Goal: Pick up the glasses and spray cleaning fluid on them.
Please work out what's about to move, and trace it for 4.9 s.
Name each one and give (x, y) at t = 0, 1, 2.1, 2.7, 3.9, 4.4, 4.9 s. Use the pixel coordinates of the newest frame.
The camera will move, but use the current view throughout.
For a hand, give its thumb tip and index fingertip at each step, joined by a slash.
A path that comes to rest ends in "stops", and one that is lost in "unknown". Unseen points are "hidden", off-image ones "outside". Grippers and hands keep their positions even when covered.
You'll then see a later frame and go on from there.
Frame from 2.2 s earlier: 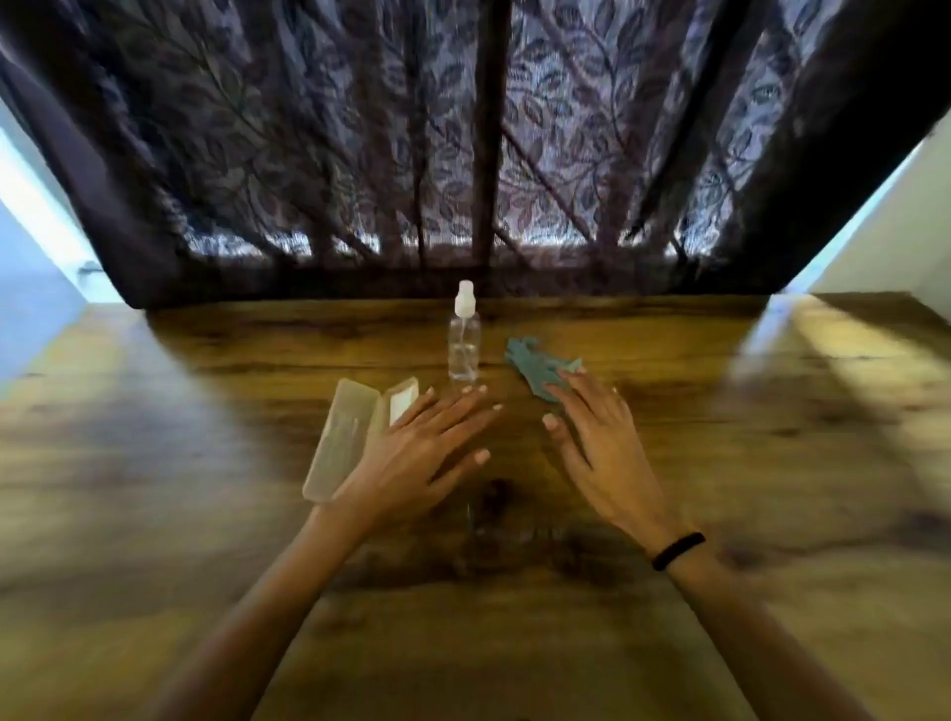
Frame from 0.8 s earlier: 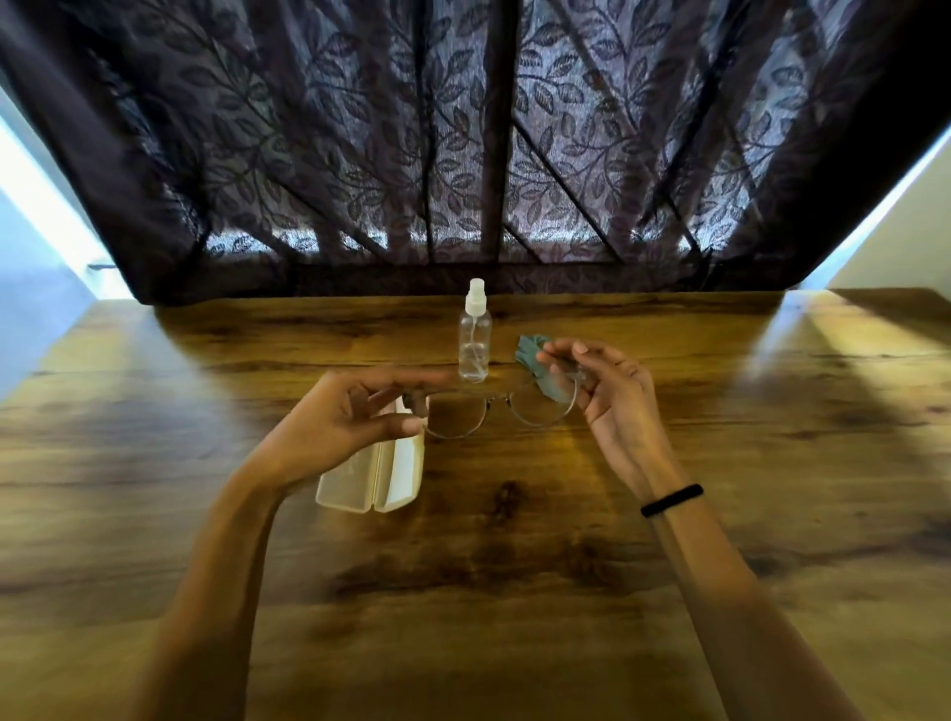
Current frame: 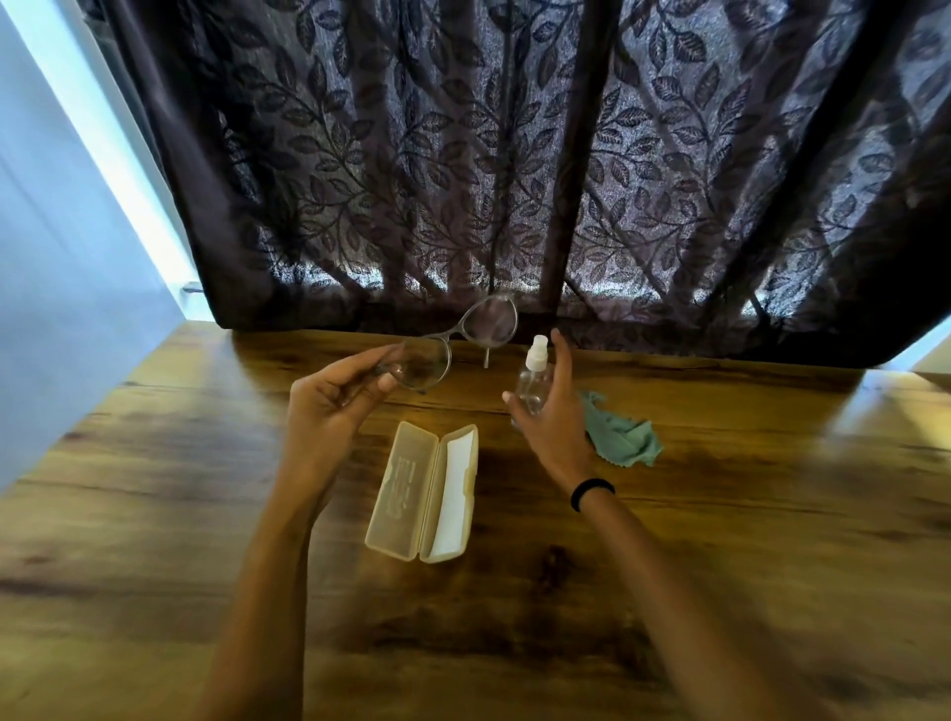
clear-framed glasses: (452, 336) (559, 361) (554, 366) (554, 368) (497, 365) (497, 393) (517, 362)
clear spray bottle with white nozzle: (532, 384) (589, 450) (660, 431) (648, 453) (656, 468) stops
left hand: (397, 383)/(400, 340) (497, 393)/(502, 352) (494, 397)/(495, 352) (492, 397)/(498, 358) (456, 355)/(458, 314) (494, 380)/(505, 359) (465, 369)/(459, 350)
right hand: (504, 390)/(555, 326) (544, 425)/(569, 356) (627, 401)/(696, 346) (614, 432)/(644, 409) (622, 330)/(608, 328) (585, 346)/(584, 337) (610, 415)/(688, 353)

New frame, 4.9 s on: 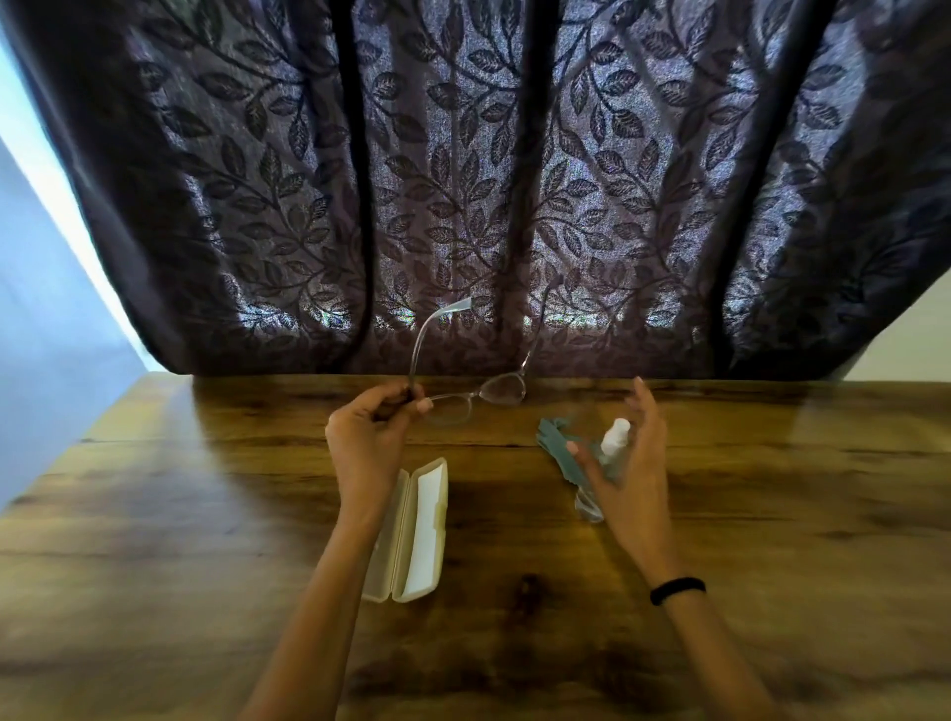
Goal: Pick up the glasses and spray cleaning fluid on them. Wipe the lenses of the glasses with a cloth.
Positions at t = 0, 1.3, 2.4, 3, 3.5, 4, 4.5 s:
clear spray bottle with white nozzle: (603, 471) (587, 449) (651, 476) stops
green cleaning cloth: (566, 450) (566, 450) (566, 450) (557, 446) (553, 439) (539, 443) (476, 421)
left hand: (428, 403)/(421, 385) (440, 419)/(429, 401) stops
right hand: (568, 439)/(633, 376) (552, 415)/(565, 363) (646, 424)/(653, 394) (577, 471)/(569, 438) (561, 428)/(561, 426) (554, 393)/(552, 401) (480, 400)/(477, 385)

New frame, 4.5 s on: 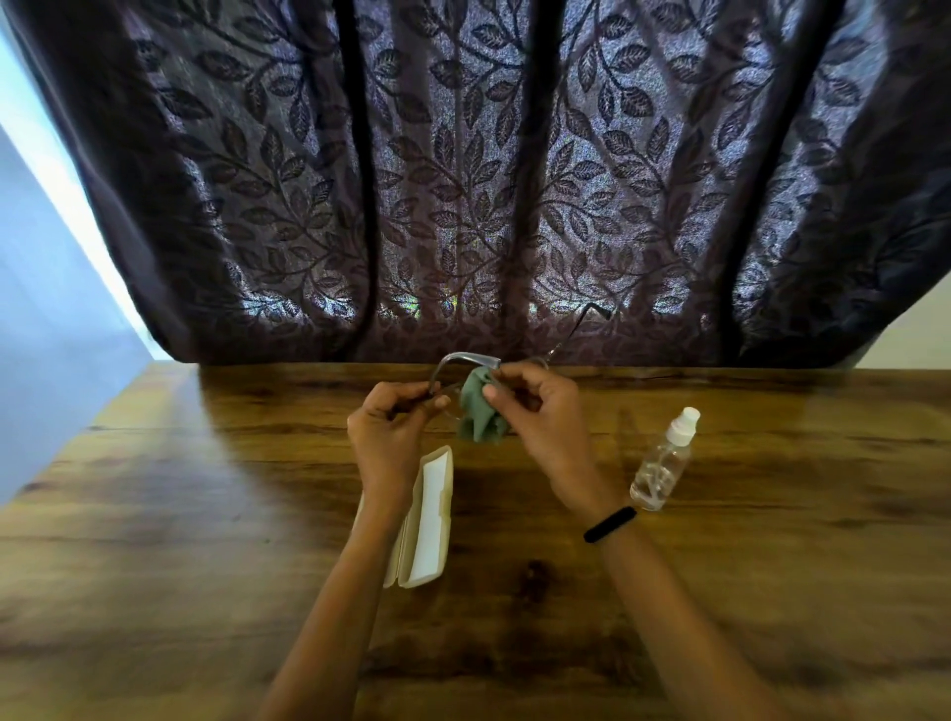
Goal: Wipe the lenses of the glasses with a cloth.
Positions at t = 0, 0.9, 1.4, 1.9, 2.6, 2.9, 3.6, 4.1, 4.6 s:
green cleaning cloth: (481, 407) (473, 398) (481, 400) (470, 387) (469, 399) (469, 389) (467, 421) (554, 390) (525, 392)
left hand: (442, 401)/(432, 388) (436, 399)/(424, 384) (439, 397)/(428, 377) (438, 394)/(427, 374) (441, 391)/(432, 369) (435, 392)/(427, 373) (439, 393)/(427, 377) (425, 392)/(414, 375) (439, 397)/(429, 385)
right hand: (486, 387)/(482, 371) (475, 411)/(447, 390) (479, 422)/(449, 390) (482, 417)/(466, 368) (486, 411)/(449, 379) (457, 411)/(446, 365) (464, 420)/(462, 395) (538, 378)/(553, 364) (522, 386)/(514, 367)

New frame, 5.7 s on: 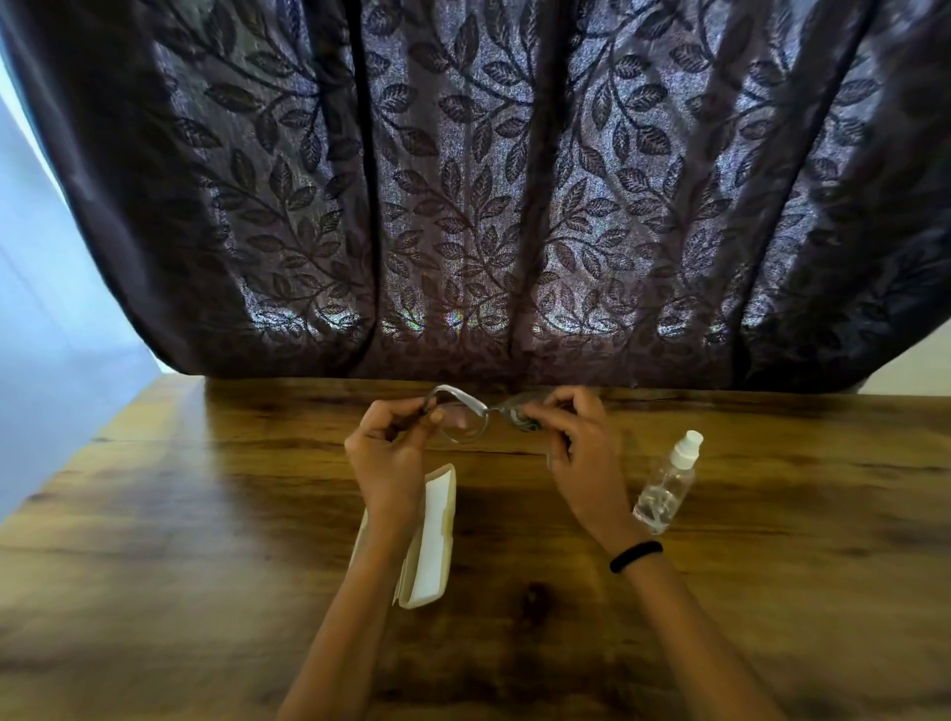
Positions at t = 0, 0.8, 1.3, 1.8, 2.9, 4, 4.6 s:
clear-framed glasses: (493, 409) (497, 397) (484, 398) (485, 396) (535, 422) (483, 411) (486, 388)
green cleaning cloth: (528, 418) (543, 395) (541, 444) (572, 501) (582, 505) (567, 493) (544, 495)
left hand: (436, 415)/(427, 402) (438, 411)/(432, 395) (430, 413)/(418, 402) (426, 411)/(416, 396) (422, 392)/(368, 359) (501, 402)/(499, 404) (505, 411)/(501, 391)
right hand: (557, 428)/(520, 403) (557, 410)/(544, 377) (544, 415)/(530, 405) (570, 469)/(566, 462) (533, 381)/(537, 380) (558, 497)/(564, 475) (539, 468)/(533, 453)

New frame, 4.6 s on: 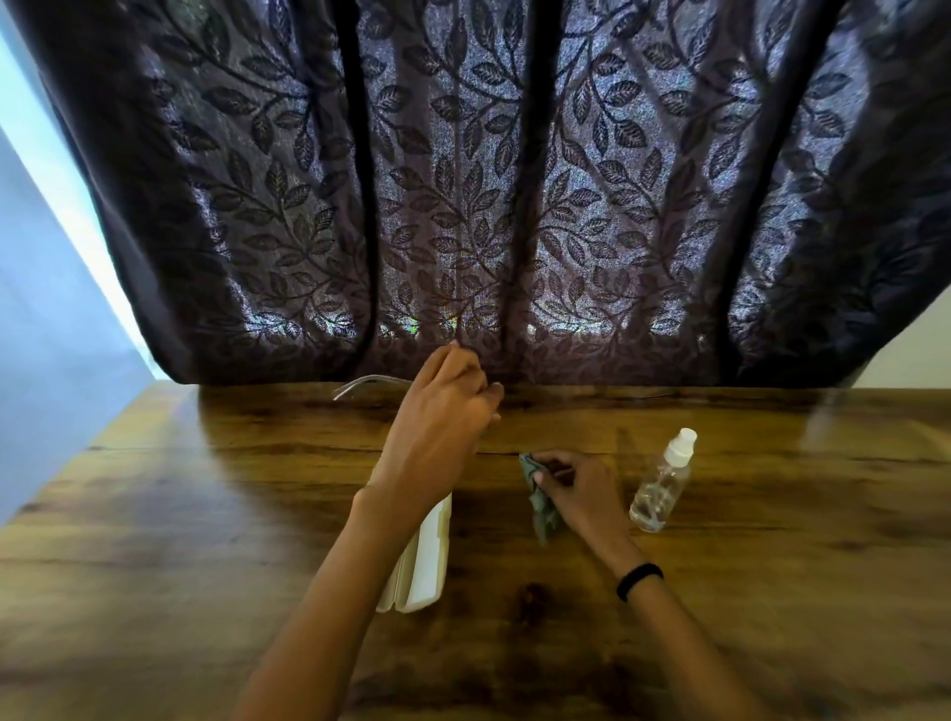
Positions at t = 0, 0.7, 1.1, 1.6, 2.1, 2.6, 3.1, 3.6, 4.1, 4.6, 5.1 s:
clear-framed glasses: (478, 389) (518, 412) (527, 404) (530, 389) (531, 360) (534, 355) (530, 357) (523, 359) (517, 353) (521, 364) (537, 388)
green cleaning cloth: (539, 495) (512, 478) (518, 471) (517, 460) (528, 404) (526, 367) (506, 394) (505, 396) (517, 438) (527, 438) (577, 387)
open translucent glasses case: (416, 553) (416, 553) (412, 544) (416, 543) (384, 532) stops
left hand: (498, 412)/(494, 392) (458, 410)/(486, 377) (481, 432)/(482, 386) (476, 417)/(488, 386) (480, 400)/(488, 371) (479, 395)/(482, 379) (475, 395)/(481, 379) (481, 397)/(486, 376) (483, 402)/(477, 372) (490, 421)/(483, 388) (509, 452)/(493, 414)
right hand: (535, 468)/(528, 453) (514, 449)/(507, 414) (520, 439)/(522, 399) (519, 432)/(522, 385) (534, 388)/(527, 352) (548, 388)/(538, 345) (531, 421)/(498, 382) (519, 399)/(489, 360) (534, 414)/(499, 378) (537, 427)/(500, 397) (588, 361)/(568, 329)

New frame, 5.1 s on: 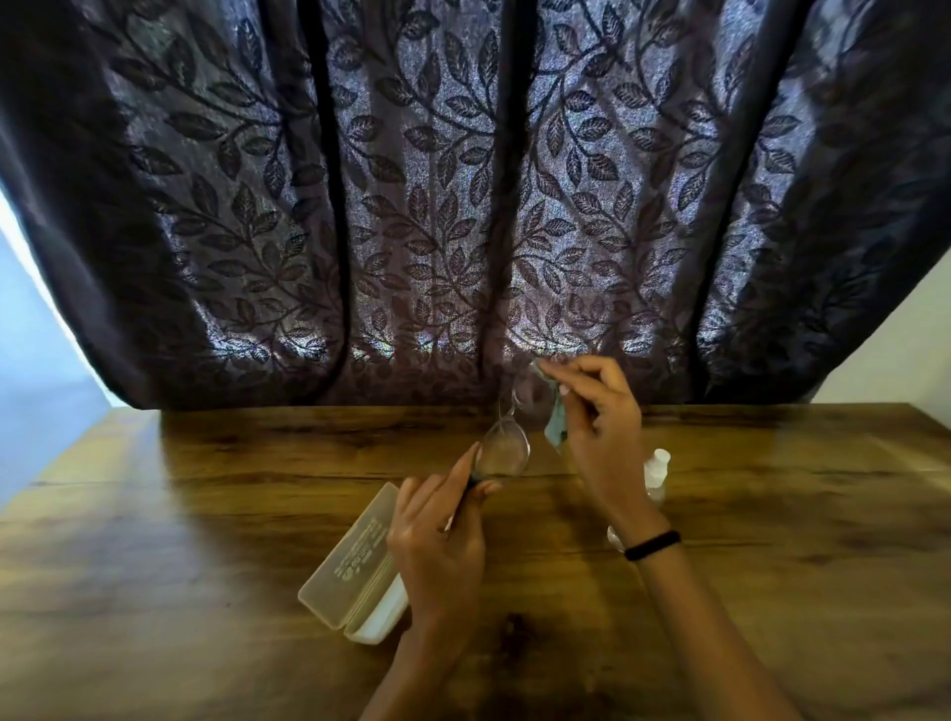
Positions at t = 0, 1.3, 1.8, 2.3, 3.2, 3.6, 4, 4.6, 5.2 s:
clear-framed glasses: (514, 413) (508, 434) (497, 421) (496, 418) (497, 412) (485, 405) (476, 406) (484, 411) (482, 393)
green cleaning cloth: (554, 413) (544, 431) (507, 459) (521, 470) (511, 458) (483, 467) (545, 410) (513, 416) (518, 492)
left hand: (488, 479)/(471, 441) (482, 501)/(469, 449) (471, 481)/(459, 440) (478, 476)/(464, 441) (475, 469)/(461, 430) (456, 459)/(459, 430) (447, 465)/(439, 439) (447, 465)/(447, 439) (446, 455)/(443, 418)
right hand: (564, 385)/(544, 353) (550, 406)/(530, 372) (517, 443)/(492, 403) (533, 457)/(501, 413) (526, 450)/(494, 413) (500, 470)/(457, 443) (552, 399)/(556, 368) (507, 396)/(510, 383) (505, 468)/(506, 471)

